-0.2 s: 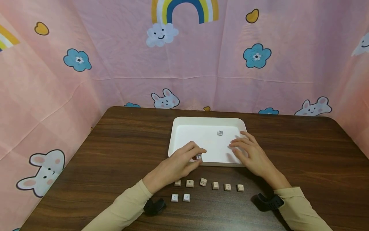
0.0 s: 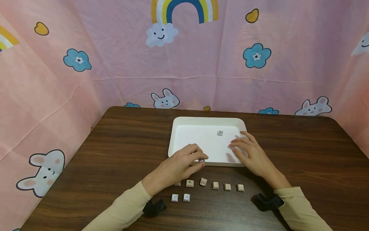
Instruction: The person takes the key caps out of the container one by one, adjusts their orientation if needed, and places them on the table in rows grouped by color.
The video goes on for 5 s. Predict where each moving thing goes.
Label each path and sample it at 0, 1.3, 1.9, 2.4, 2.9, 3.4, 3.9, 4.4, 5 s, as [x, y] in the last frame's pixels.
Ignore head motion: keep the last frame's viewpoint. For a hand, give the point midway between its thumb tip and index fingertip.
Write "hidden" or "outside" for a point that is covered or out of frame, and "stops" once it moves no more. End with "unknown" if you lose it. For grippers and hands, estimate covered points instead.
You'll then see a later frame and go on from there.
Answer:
white-lilac key cap: [201, 160] [205, 183] [207, 188] [203, 199] stops
left hand: [200, 162] [203, 185] [205, 192] [199, 203] [197, 206] [197, 206] [197, 204] [197, 198] [196, 203]

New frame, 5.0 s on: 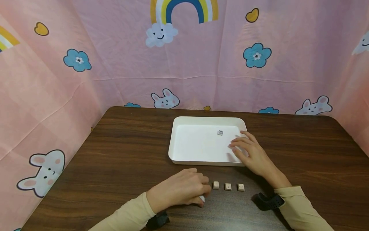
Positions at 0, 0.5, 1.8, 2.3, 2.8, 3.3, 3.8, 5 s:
white-lilac key cap: [220, 133] [220, 133] [220, 133] [220, 133] [219, 131] [225, 137] [228, 134] [230, 140]
left hand: [197, 203] [199, 190] [173, 138] stops

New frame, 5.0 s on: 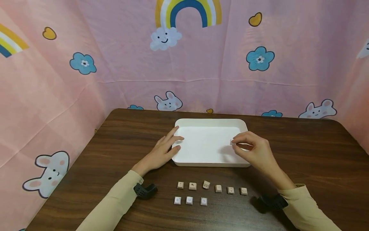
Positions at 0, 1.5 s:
white-lilac key cap: [234, 142] [220, 203]
right hand: [226, 145] [211, 206]

